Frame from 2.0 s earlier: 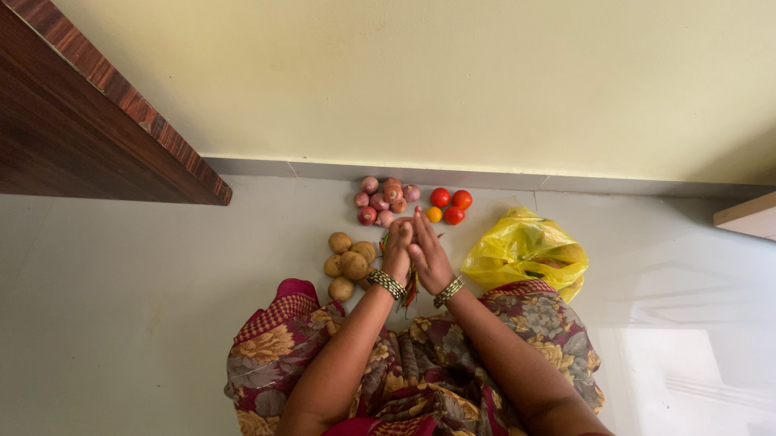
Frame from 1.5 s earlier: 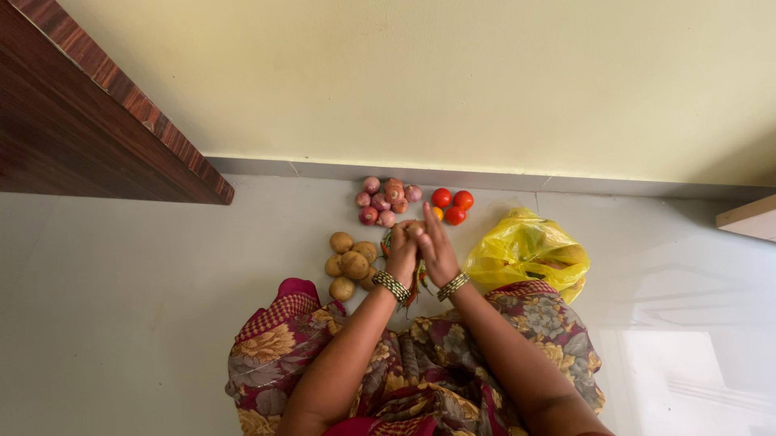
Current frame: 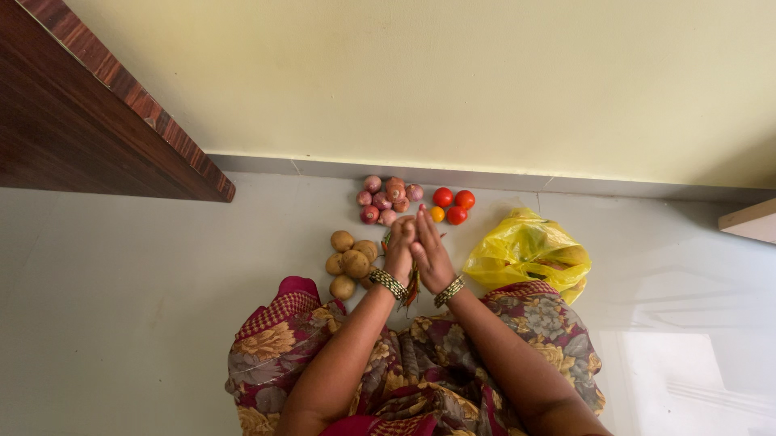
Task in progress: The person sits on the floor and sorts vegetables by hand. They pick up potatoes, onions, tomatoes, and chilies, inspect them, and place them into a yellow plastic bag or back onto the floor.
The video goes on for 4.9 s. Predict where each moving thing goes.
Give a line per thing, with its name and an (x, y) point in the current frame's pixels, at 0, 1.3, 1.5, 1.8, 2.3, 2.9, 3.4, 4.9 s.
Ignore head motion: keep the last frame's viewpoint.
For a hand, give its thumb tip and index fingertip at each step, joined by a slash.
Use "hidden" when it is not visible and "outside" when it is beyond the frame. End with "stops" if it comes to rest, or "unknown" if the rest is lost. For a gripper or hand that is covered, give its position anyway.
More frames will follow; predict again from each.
brown potato: (409, 226) (428, 235) (406, 228) (400, 224) (429, 235) (403, 225) (423, 235) (412, 238)
left hand: (407, 221)/(415, 218) (430, 232)/(432, 230) (400, 219)/(408, 219) (390, 219)/(399, 214) (431, 234)/(432, 227) (398, 218)/(405, 214) (426, 230)/(427, 228) (404, 221)/(416, 222)
right hand: (411, 243)/(421, 210) (441, 222)/(431, 209) (410, 245)/(415, 215) (402, 253)/(409, 218) (446, 220)/(445, 201) (407, 251)/(415, 215) (439, 225)/(440, 199) (415, 249)/(411, 222)

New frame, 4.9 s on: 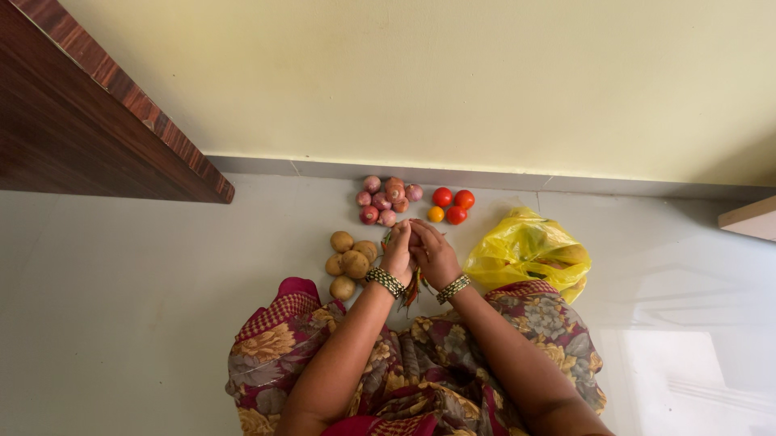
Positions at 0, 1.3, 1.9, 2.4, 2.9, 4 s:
brown potato: (412, 239) (406, 225) (429, 239) (399, 223) (415, 231) (416, 232)
left hand: (404, 222)/(416, 222) (411, 223)/(406, 213) (432, 240)/(436, 228) (395, 218)/(400, 215) (413, 227)/(420, 219) (417, 227)/(423, 222)
right hand: (415, 249)/(411, 223) (406, 249)/(417, 212) (437, 223)/(434, 200) (401, 255)/(410, 219) (418, 238)/(429, 207) (421, 236)/(428, 207)

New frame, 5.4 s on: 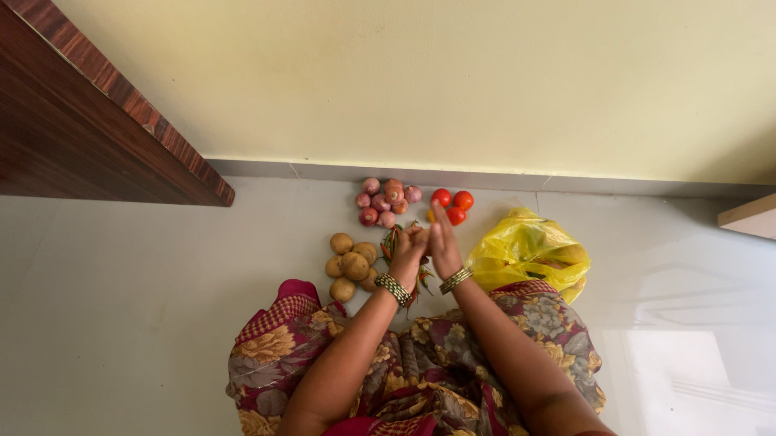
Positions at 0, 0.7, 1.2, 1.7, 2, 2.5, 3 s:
brown potato: (420, 235) (422, 235) (408, 232) (431, 243) (401, 233) (436, 248) (402, 234)
left hand: (425, 233)/(425, 230) (414, 228)/(430, 229) (402, 225)/(413, 223) (432, 241)/(436, 235) (397, 223)/(402, 222) (435, 245)/(442, 240) (392, 223)/(403, 220)
right hand: (434, 224)/(435, 200) (426, 230)/(429, 203) (409, 241)/(415, 215) (444, 219)/(424, 218) (404, 250)/(408, 221) (454, 213)/(444, 207) (404, 253)/(406, 225)

